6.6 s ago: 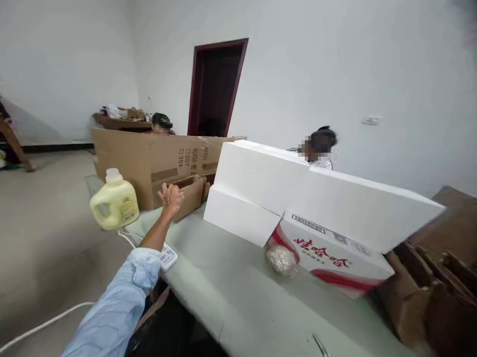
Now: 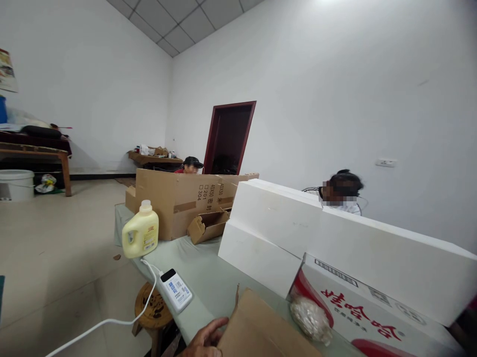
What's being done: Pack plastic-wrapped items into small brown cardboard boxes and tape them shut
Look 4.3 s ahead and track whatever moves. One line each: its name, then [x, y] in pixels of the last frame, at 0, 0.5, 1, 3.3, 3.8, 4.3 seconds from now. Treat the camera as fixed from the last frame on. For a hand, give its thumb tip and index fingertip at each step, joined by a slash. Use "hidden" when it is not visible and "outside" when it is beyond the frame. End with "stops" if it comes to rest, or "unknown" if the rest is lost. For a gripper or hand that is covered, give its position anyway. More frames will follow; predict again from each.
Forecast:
small brown cardboard box: [265, 332] [264, 335] outside [272, 338] [273, 341] outside
left hand: outside/[230, 322] outside/[230, 323] [214, 350]/[231, 324] outside/[227, 327] outside/[228, 327] outside/[233, 327]

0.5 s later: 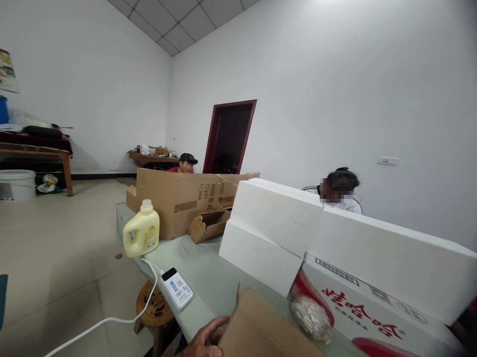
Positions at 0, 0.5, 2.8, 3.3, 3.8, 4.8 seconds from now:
small brown cardboard box: [265, 332] outside [273, 335] [274, 338] outside outside
left hand: [214, 356]/[231, 321] [215, 347]/[232, 322] outside/[228, 325] outside/[229, 325] outside/[234, 325] outside/[232, 317]

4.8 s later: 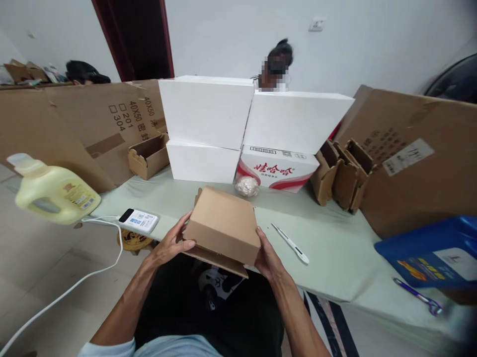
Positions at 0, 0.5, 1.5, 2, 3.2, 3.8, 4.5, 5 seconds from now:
small brown cardboard box: [221, 230] [220, 245] [228, 232] [225, 229] [235, 236] [234, 231] [212, 211] [221, 221]
left hand: [194, 238]/[194, 212] [184, 239]/[197, 219] [197, 237]/[204, 207] [204, 224]/[212, 207] [202, 249]/[216, 222] [207, 250]/[216, 221] [210, 238]/[216, 222] unknown
right hand: [255, 225]/[241, 228] [255, 237]/[239, 243] [257, 223]/[245, 210] [240, 232]/[232, 219] [257, 179]/[256, 184] [251, 184]/[251, 186] unknown

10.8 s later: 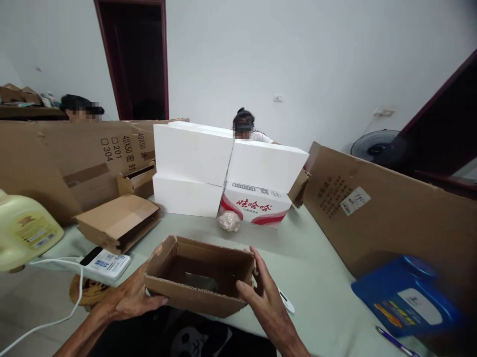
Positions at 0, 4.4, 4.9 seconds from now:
small brown cardboard box: [201, 276] [329, 221] [295, 206]
left hand: [163, 294]/[169, 254] [193, 280]/[195, 277] [192, 279]/[195, 278]
right hand: [241, 276]/[250, 245] [328, 246]/[322, 247] [298, 222]/[298, 217]

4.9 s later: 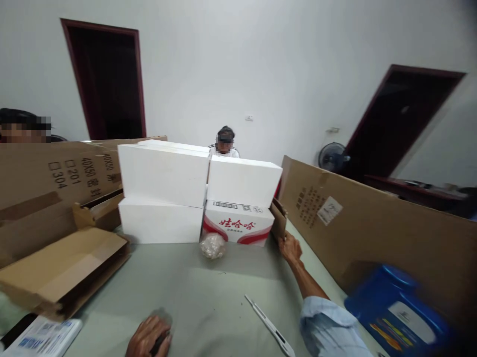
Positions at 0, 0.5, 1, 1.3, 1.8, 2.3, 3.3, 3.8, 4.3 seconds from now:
small brown cardboard box: [66, 270] [66, 270] [64, 260] [95, 260] [172, 338] [188, 345] [209, 332] outside [204, 346]
left hand: [169, 332]/[173, 329] [156, 313]/[161, 301] [56, 277]/[69, 265] [50, 262]/[70, 254] [133, 285]/[142, 285] [147, 299]/[156, 275] [161, 310]/[166, 245] outside/[145, 270] outside/[146, 255]
right hand: [283, 237]/[282, 232] [282, 251]/[284, 252] [246, 297]/[249, 279] [238, 299]/[240, 278] [218, 353]/[228, 284] outside/[232, 292] [256, 322]/[244, 291] unknown

